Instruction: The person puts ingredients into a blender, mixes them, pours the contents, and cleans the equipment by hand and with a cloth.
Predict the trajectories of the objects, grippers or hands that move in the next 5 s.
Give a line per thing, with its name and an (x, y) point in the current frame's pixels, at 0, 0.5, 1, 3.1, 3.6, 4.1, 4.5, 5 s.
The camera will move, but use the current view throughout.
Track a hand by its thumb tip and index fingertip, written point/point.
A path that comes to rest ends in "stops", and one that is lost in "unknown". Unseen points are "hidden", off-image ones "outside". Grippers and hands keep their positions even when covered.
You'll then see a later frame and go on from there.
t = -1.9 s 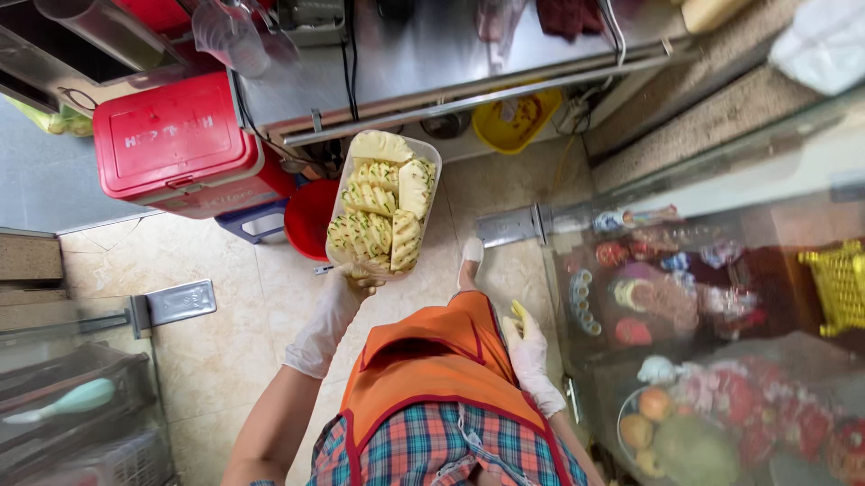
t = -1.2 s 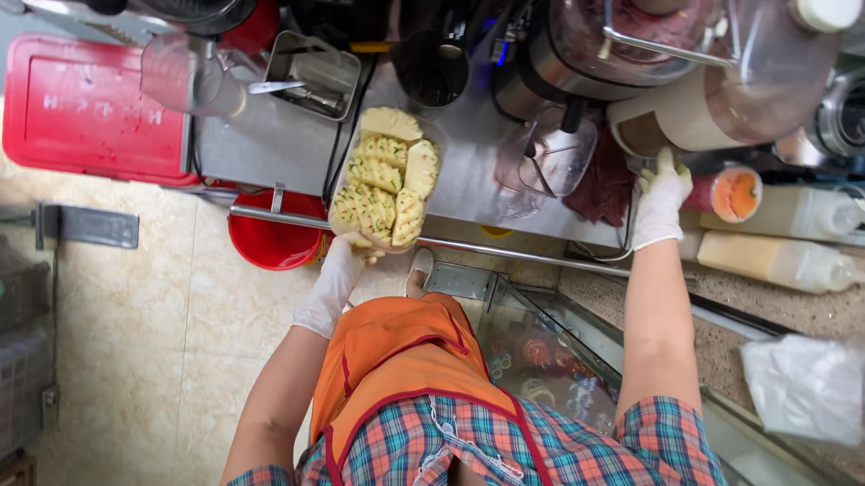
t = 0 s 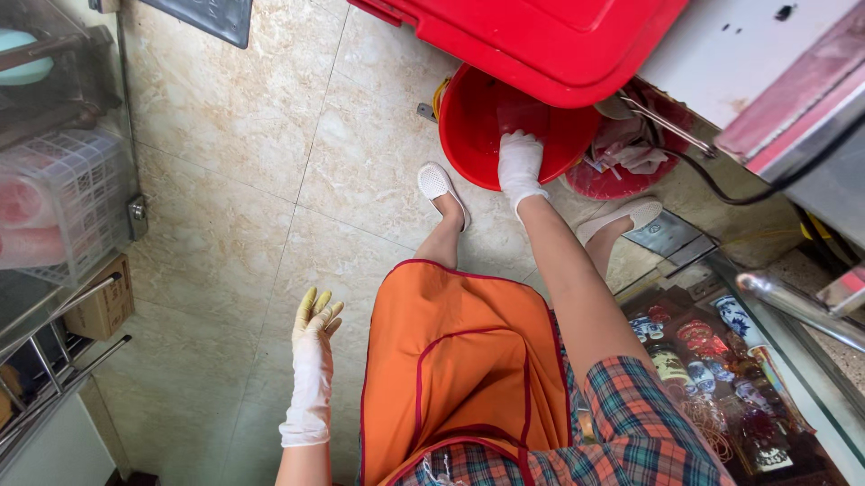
clear plastic measuring jug: (522, 119) (513, 160) outside hidden hidden hidden hidden outside
left hand: (325, 310)/(313, 288) (371, 303)/(363, 279) outside unknown
right hand: (507, 151)/(512, 146) (522, 200)/(530, 205) outside unknown

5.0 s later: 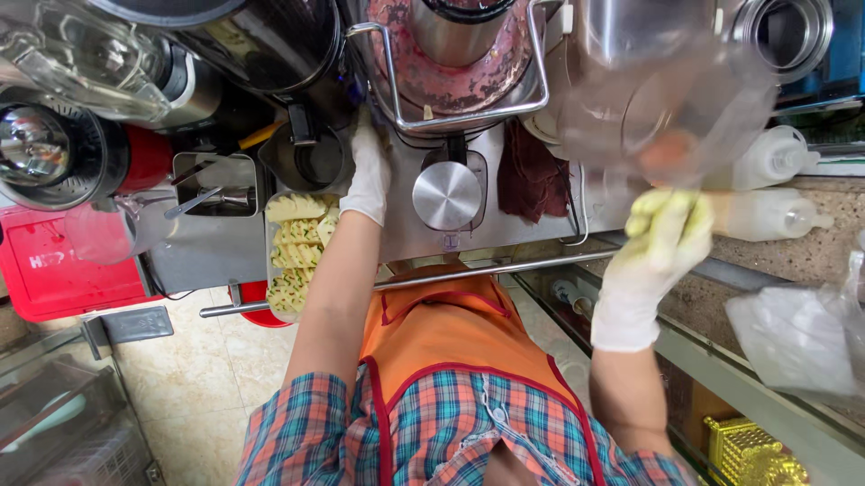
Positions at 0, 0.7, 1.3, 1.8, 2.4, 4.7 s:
black juicer pusher with steel cap: (447, 196) (447, 196) (447, 196) (498, 203) (547, 204) (548, 210)
left hand: (365, 109)/(374, 107) (381, 116)/(400, 108) (379, 94)/(392, 93) (394, 194)/(390, 173) (403, 216)/(402, 197) (526, 75)/(500, 4)
right hand: (680, 198)/(661, 209) (572, 175)/(585, 166) (442, 237)/(474, 156) (498, 243)/(535, 195) (605, 232)/(625, 206) (468, 232)/(482, 184)

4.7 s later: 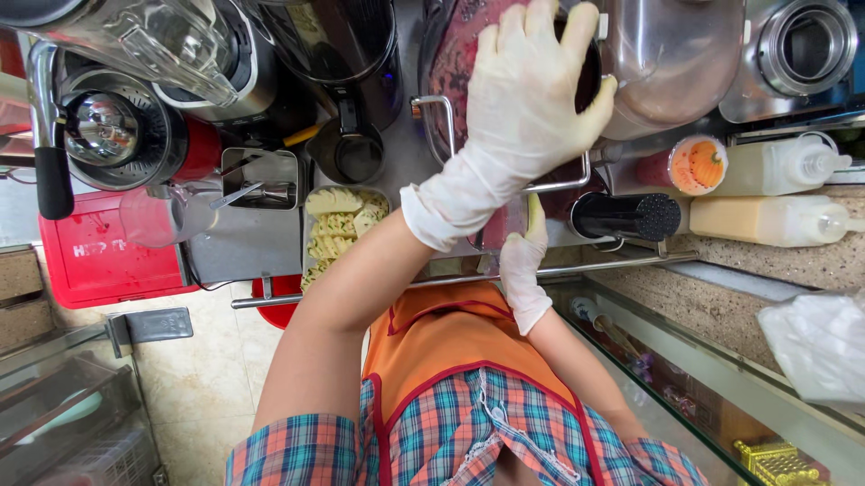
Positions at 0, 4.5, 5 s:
metal juicer locking bar: (538, 188) (550, 129) (557, 136)
left hand: (605, 78)/(586, 6) (543, 62)/(526, 1) unknown
right hand: (512, 238)/(528, 190) (592, 130)/(589, 118) (567, 110)/(561, 109)

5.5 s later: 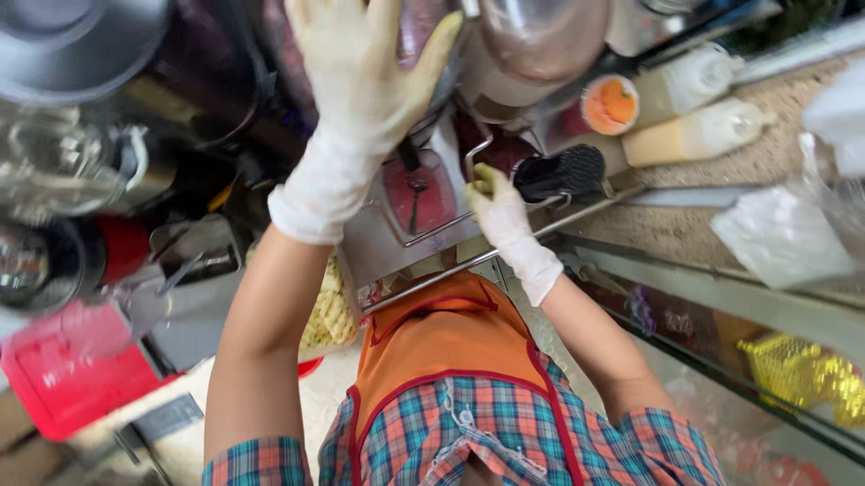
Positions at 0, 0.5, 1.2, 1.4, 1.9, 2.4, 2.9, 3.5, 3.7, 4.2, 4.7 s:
metal juicer locking bar: (441, 228) (424, 271) stops
left hand: (439, 30)/outside (733, 203)/(786, 201) (723, 205)/(728, 202) (751, 192)/(795, 169) (704, 341)/(735, 312) (378, 403)/(359, 400) (383, 451)/(369, 447) (363, 410)/(345, 406) (334, 401)/(310, 403) (677, 292)/(723, 276) (717, 216)/(727, 210)
right hand: (465, 191)/(472, 168) (520, 271)/(521, 254) (576, 272)/(570, 257) (559, 259)/(555, 244) (647, 138)/(650, 116) (404, 343)/(395, 338) (383, 299)/(373, 290) (379, 315)/(371, 301) (391, 352)/(383, 343) (528, 271)/(518, 256) (563, 276)/(557, 266)

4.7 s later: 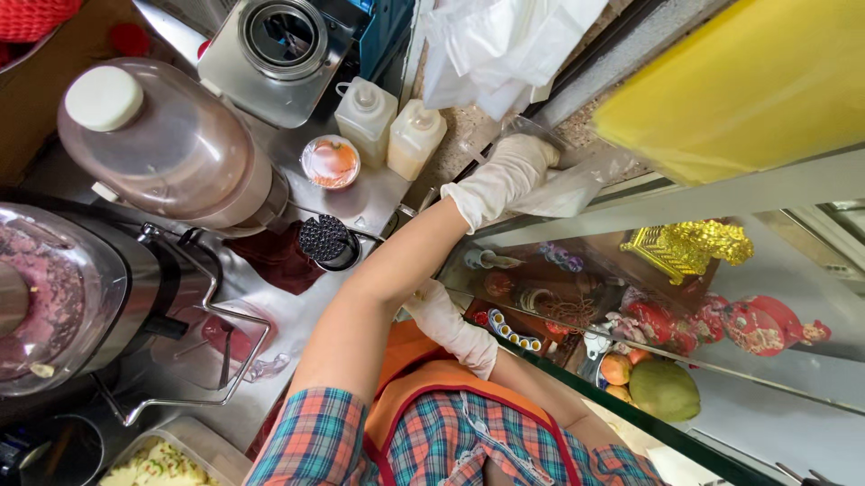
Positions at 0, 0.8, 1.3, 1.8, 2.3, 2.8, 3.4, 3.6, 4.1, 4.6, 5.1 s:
clear disposable plastic glove: hidden hidden (528, 133) (499, 116) (442, 124) (275, 201) (163, 222) (149, 252) (119, 339) (156, 375) (140, 415)
left hand: (546, 171)/(556, 160) (547, 142)/(541, 132) (522, 119)/(528, 109) (468, 93)/(473, 82) (366, 72)/(375, 57) (180, 177)/(184, 146) (228, 316)/(192, 294) (164, 373)/(120, 381) (209, 369)/(228, 342) (216, 405)/(216, 383) (189, 447)/(184, 451)
right hand: (399, 293)/(396, 284) (434, 254)/(439, 232) (526, 174)/(559, 143) (507, 161)/(525, 138) (529, 185)/(546, 169) (440, 248)/(383, 189) (250, 240)/(250, 225) (224, 266)/(217, 243) (103, 404)/(113, 329) (198, 379)/(183, 378) (163, 443)/(133, 438)

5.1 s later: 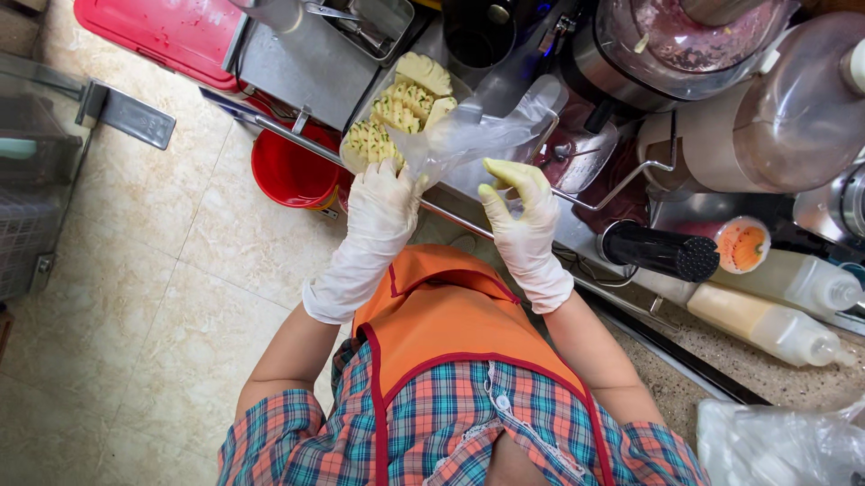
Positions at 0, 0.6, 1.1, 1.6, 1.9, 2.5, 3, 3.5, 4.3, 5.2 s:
clear disposable plastic glove: (480, 135) (429, 161) (461, 132) (447, 81) (471, 52) (454, 24) (464, 34) (639, 57) outside outside
left hand: (423, 180)/(409, 169) (428, 188)/(414, 188) (452, 182)/(459, 155) (427, 123)/(443, 111) (415, 84)/(444, 73) (394, 28)/(447, 2) (391, 11)/outside outside outside outside
right hand: (480, 190)/(492, 164) (450, 175)/(452, 168) (485, 135)/(492, 133) (442, 164)/(449, 156) (447, 147)/(453, 144) (453, 127)/(456, 133) (451, 170)/(455, 168) (558, 202)/(564, 199) (861, 99)/outside unknown

